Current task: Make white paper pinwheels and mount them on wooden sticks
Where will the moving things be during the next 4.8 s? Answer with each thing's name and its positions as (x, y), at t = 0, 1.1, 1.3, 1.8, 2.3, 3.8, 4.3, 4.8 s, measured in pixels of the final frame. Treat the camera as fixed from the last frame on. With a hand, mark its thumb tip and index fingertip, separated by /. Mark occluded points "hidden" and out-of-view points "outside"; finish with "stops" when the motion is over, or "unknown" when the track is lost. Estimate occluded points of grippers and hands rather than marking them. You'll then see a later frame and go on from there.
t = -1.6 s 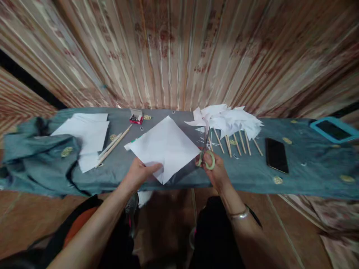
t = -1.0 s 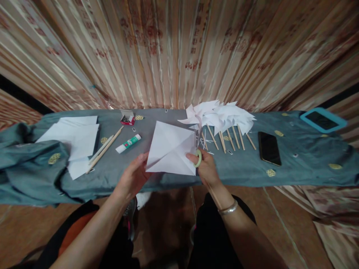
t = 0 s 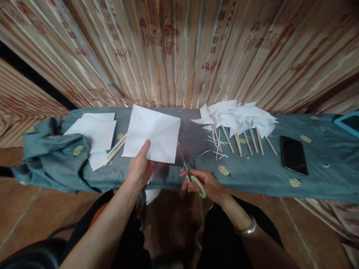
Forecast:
white paper square: (153, 134) (158, 138) (158, 138) (157, 138) (161, 140) (164, 143) (166, 144) (166, 145)
left hand: (149, 143)/(149, 136) (155, 144)/(152, 137) (154, 144)/(152, 136) (155, 144)/(151, 137) (158, 146)/(156, 139) (160, 149)/(158, 142) (162, 149)/(159, 143) (162, 150)/(161, 144)
right hand: (185, 185)/(180, 179) (181, 193)/(176, 184) (180, 193)/(176, 184) (179, 191)/(176, 185) (180, 189)/(176, 183) (176, 188)/(176, 183) stops

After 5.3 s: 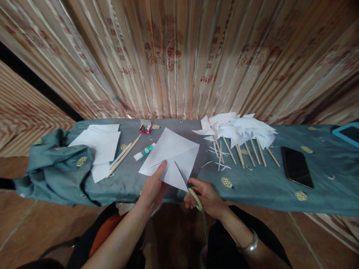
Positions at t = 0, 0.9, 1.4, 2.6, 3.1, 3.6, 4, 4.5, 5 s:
white paper square: (171, 158) (166, 160) (185, 182) (160, 145) (162, 147) (167, 148) stops
green-handled scissors: (187, 187) (220, 169) (213, 173) (186, 195) stops
left hand: (166, 162)/(165, 155) (160, 164)/(159, 155) (177, 172)/(178, 171) (168, 157)/(161, 152) (171, 157)/(163, 149) (175, 159)/(168, 151) (175, 159)/(168, 152) (174, 159)/(167, 153) (174, 159)/(168, 156)
right hand: (180, 200)/(180, 190) (207, 179)/(209, 166) (204, 180)/(203, 167) (181, 209)/(175, 197) (179, 214)/(175, 206) (182, 208)/(175, 201) (180, 209)/(177, 202) stops

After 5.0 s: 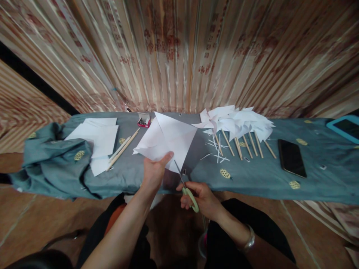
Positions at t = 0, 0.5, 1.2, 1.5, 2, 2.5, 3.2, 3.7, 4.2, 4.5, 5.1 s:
white paper square: (167, 141) (171, 143) (170, 143) (174, 146) (174, 145) (177, 147) stops
green-handled scissors: (185, 186) (185, 185) (186, 184) (187, 183) (187, 182) stops
left hand: (174, 151)/(168, 148) (177, 154)/(170, 146) (174, 154)/(168, 150) (177, 157)/(171, 148) (178, 157)/(172, 149) (179, 159)/(174, 155) (182, 159)/(176, 156) (182, 159)/(177, 156) (183, 161)/(179, 158) stops
right hand: (178, 198)/(177, 194) (179, 197)/(177, 191) (179, 195)/(178, 191) (180, 193)/(178, 188) (179, 192)/(178, 187) (179, 191)/(179, 178) (179, 189)/(178, 175) (179, 189)/(178, 175) (180, 188)/(181, 176) stops

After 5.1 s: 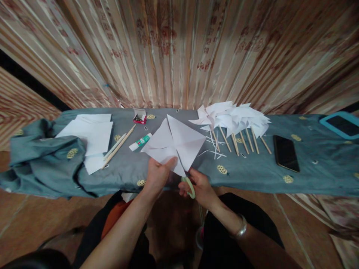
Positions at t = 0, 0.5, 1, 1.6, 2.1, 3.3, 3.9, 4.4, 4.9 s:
white paper square: (174, 144) (158, 143) (165, 158) (169, 156) (150, 146) (135, 146) (136, 146) (135, 146) (138, 148)
green-handled scissors: (186, 176) (181, 183) (215, 154) (200, 153) (178, 154) (162, 180) stops
left hand: (178, 157)/(175, 155) (165, 152)/(160, 148) (167, 169)/(161, 161) (148, 157)/(160, 155) (163, 154)/(157, 144) (144, 157)/(139, 148) (146, 157)/(141, 149) (145, 157)/(139, 149) (146, 158)/(142, 150)
right hand: (176, 184)/(177, 175) (173, 198)/(172, 178) (205, 163)/(206, 154) (188, 158)/(190, 152) (166, 157)/(168, 153) (156, 190)/(156, 189) stops

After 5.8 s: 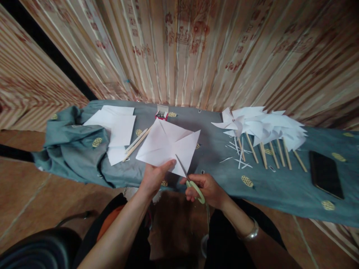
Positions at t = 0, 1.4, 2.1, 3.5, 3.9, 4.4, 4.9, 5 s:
white paper square: (169, 146) (175, 148) (175, 147) (182, 151) (188, 152) (186, 152) (184, 155) (184, 155)
green-handled scissors: (188, 179) (191, 178) (192, 178) hidden (215, 151) (219, 152) stops
left hand: (177, 159)/(171, 152) (181, 161)/(175, 152) (182, 161)/(176, 152) (190, 159)/(186, 156) (194, 163)/(188, 160) (169, 162)/(163, 149) (150, 162)/(148, 152) (148, 162)/(149, 154)

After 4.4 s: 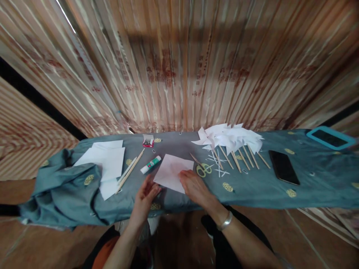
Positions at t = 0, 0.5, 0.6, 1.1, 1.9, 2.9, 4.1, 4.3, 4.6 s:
green and white glue stick: (151, 164) (151, 164) (151, 164) (152, 165) (178, 179) (191, 161) (183, 164) stops
white glue stick cap: (144, 170) (144, 170) (144, 170) (145, 170) (170, 185) hidden (149, 173) stops
left hand: (159, 186)/(153, 174) (142, 189)/(140, 180) (140, 190)/(141, 182) (148, 172)/(146, 162) (175, 186)/(176, 179) (160, 180)/(164, 172) (181, 196)/(182, 182) stops
right hand: (182, 180)/(178, 179) (180, 177)/(178, 179) (180, 176)/(178, 177) (180, 175)/(177, 177) (181, 174)/(179, 174) (184, 162)/(185, 162) (176, 168)/(178, 166) stops

